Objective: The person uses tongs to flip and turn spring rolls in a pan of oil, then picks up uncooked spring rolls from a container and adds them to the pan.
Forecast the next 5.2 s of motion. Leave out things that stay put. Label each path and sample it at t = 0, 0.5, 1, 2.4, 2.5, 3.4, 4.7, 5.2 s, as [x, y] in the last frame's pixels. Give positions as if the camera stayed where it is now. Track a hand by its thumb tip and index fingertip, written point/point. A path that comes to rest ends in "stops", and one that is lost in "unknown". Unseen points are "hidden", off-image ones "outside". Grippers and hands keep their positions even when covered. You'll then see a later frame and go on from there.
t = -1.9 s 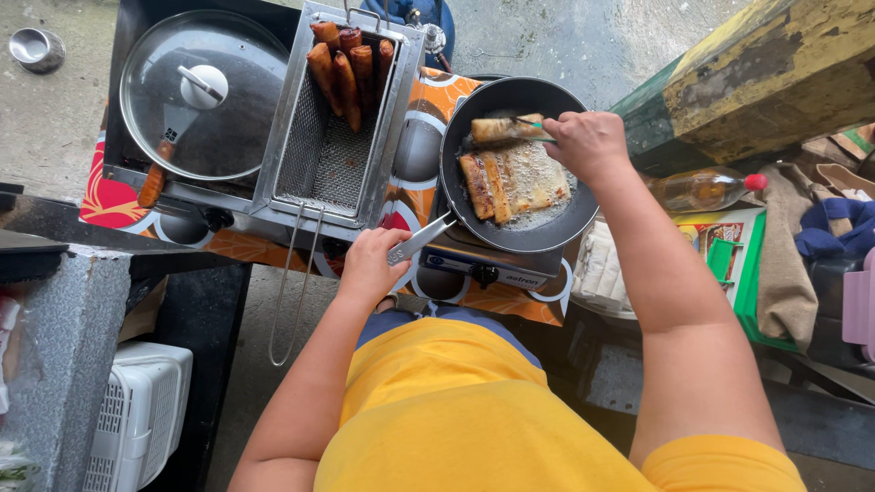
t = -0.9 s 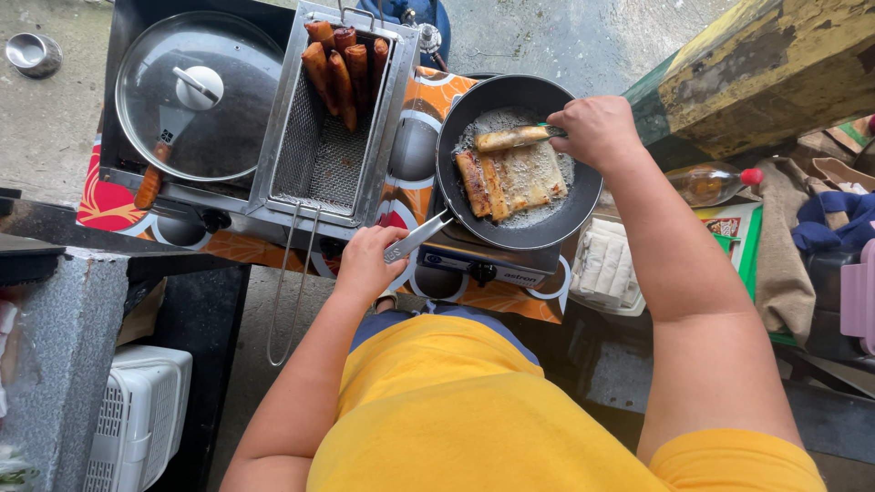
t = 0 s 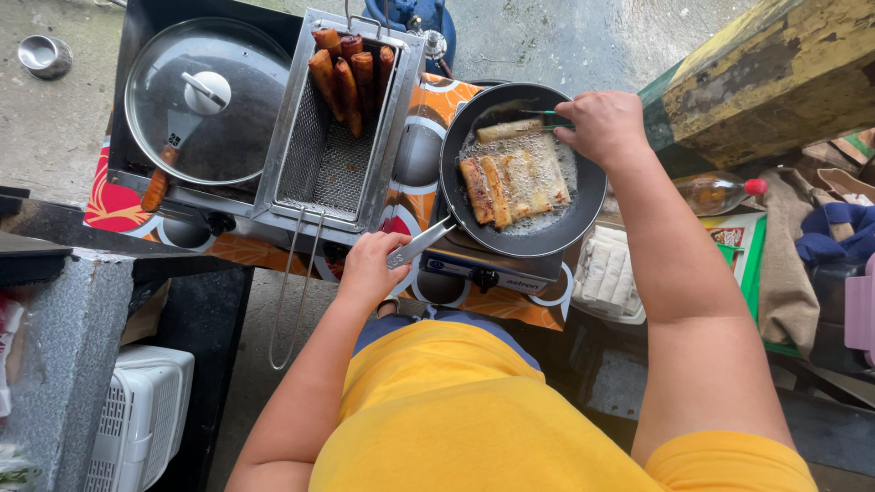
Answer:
metal tongs with green grips: [544, 120] [526, 127] [540, 125] [509, 229] [517, 228] [506, 228] [499, 223] [531, 238]
browned spring roll: [477, 190] [477, 190] [477, 190] [479, 187] [482, 186] [483, 185] [469, 182] [495, 219]
right hand: [556, 134]/[558, 113] [541, 141]/[535, 127] [550, 142]/[548, 121] [520, 238]/[529, 241] [525, 240]/[535, 241] [496, 236]/[513, 229] [504, 231]/[515, 224] [536, 248]/[549, 235]

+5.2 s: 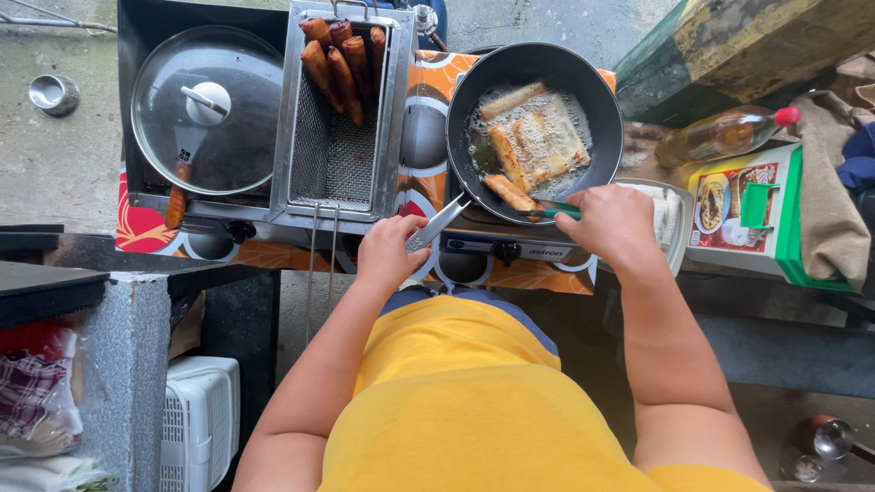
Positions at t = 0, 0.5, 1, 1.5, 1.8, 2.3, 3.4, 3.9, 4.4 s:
metal tongs with green grips: [550, 209] [510, 186] [519, 200] [519, 204] [514, 200] [518, 206] [525, 199] [524, 196] [518, 196]
browned spring roll: [510, 194] [478, 153] [486, 160] [486, 160] [486, 160] [486, 160] [498, 159] [489, 159] [487, 162]
right hand: [557, 219]/[569, 204] [510, 194]/[524, 182] [518, 205]/[532, 195] [515, 214]/[531, 205] [516, 211]/[531, 207] [517, 215]/[533, 202] [525, 209]/[538, 199] [522, 206]/[536, 193] [517, 204]/[528, 193]

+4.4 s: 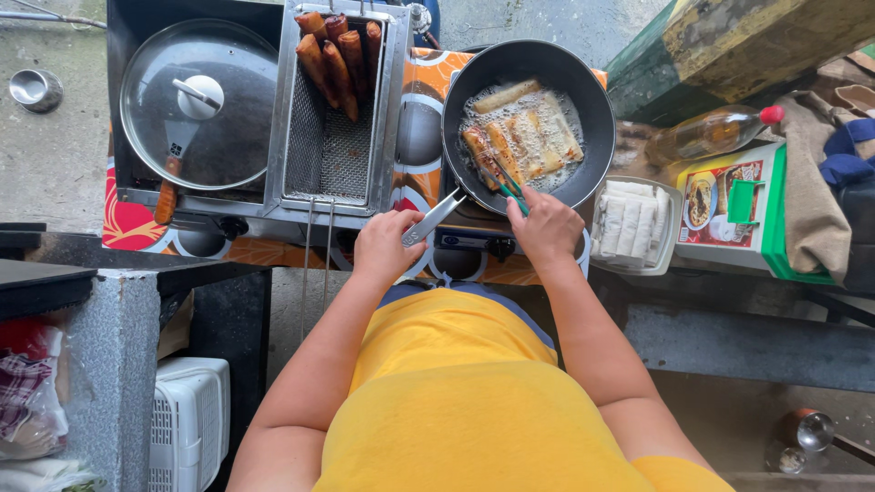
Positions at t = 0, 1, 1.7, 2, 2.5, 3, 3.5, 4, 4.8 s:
metal tongs with green grips: [513, 191] [511, 199] [526, 194] [524, 203] [533, 191] [510, 188] [513, 191] [547, 201] [554, 205]
right hand: [512, 199]/[523, 189] [509, 207]/[524, 200] [535, 202]/[547, 201] [524, 210]/[536, 198] [540, 202]/[551, 199] [510, 199]/[524, 192] [513, 202]/[526, 192] [550, 213]/[563, 202] [564, 210]/[572, 214]

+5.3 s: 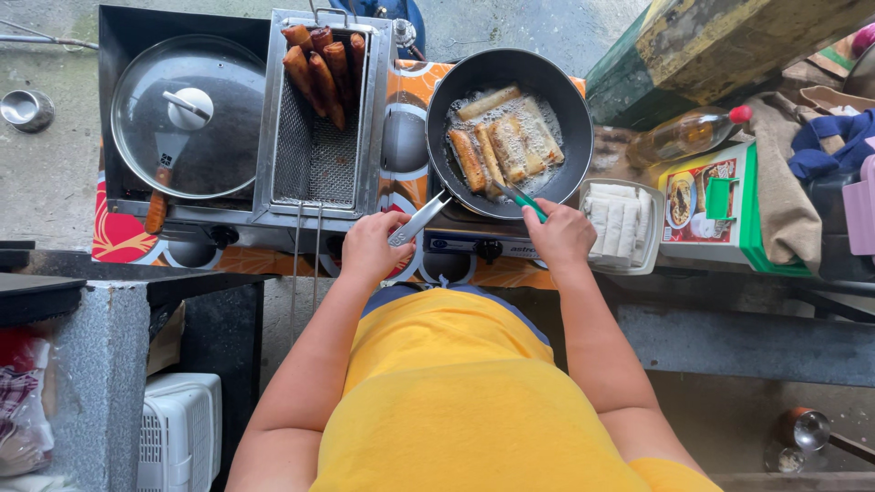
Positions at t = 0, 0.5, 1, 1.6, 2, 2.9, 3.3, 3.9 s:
metal tongs with green grips: [522, 201] [517, 201] [506, 204] [562, 222] [576, 209] [573, 232] [552, 233] [546, 228]
black frying pan: [510, 134] [509, 133] [509, 134] [512, 136] [511, 138] [511, 145] [505, 149] [496, 149]
left hand: [413, 248]/[407, 226] [413, 249]/[406, 225] [413, 249]/[406, 225] [407, 248]/[403, 224] [409, 248]/[396, 220] [413, 254]/[387, 245] [407, 257]/[386, 243] [405, 262]/[392, 238]
right hand: [527, 208]/[535, 202] [515, 208]/[528, 197] [505, 209]/[517, 195] [559, 239]/[579, 219] [590, 226]/[589, 220] [575, 253]/[595, 237] [550, 261]/[571, 244] [539, 254]/[561, 244]

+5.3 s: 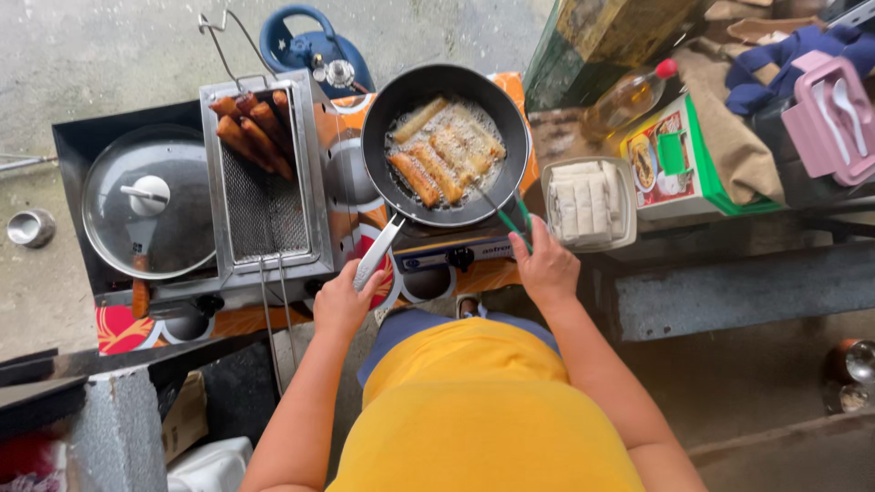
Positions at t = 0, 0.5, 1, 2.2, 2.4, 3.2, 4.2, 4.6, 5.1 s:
metal tongs with green grips: [510, 215] [498, 204] [483, 185] [483, 178] [491, 174] [504, 167] [492, 172] [500, 161] [509, 157]
right hand: [514, 234]/[535, 218] [501, 220]/[515, 214] [486, 196]/[498, 186] [485, 188]/[500, 183] [489, 184]/[500, 173] [506, 178]/[522, 172] [490, 185]/[506, 179] [508, 167]/[519, 159] [515, 169]/[527, 161]

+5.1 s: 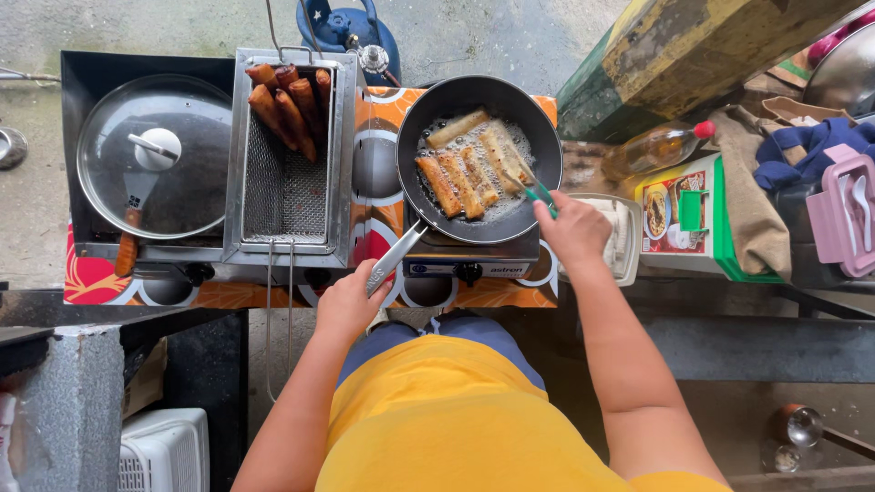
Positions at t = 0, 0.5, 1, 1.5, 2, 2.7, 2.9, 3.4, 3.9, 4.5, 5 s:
metal tongs with green grips: [536, 190] [528, 193] [508, 212] [499, 217] [513, 206] [523, 201] [510, 209] [492, 218] [522, 204] [534, 188] [549, 164]
right hand: [540, 204]/[551, 198] [526, 203]/[540, 193] [513, 224]/[525, 222] [499, 229]/[514, 226] [522, 212]/[531, 210] [524, 213]/[537, 210] [510, 218]/[525, 215] [500, 228]/[512, 226] [520, 216]/[532, 210] [533, 197]/[546, 193] [555, 170]/[565, 165]

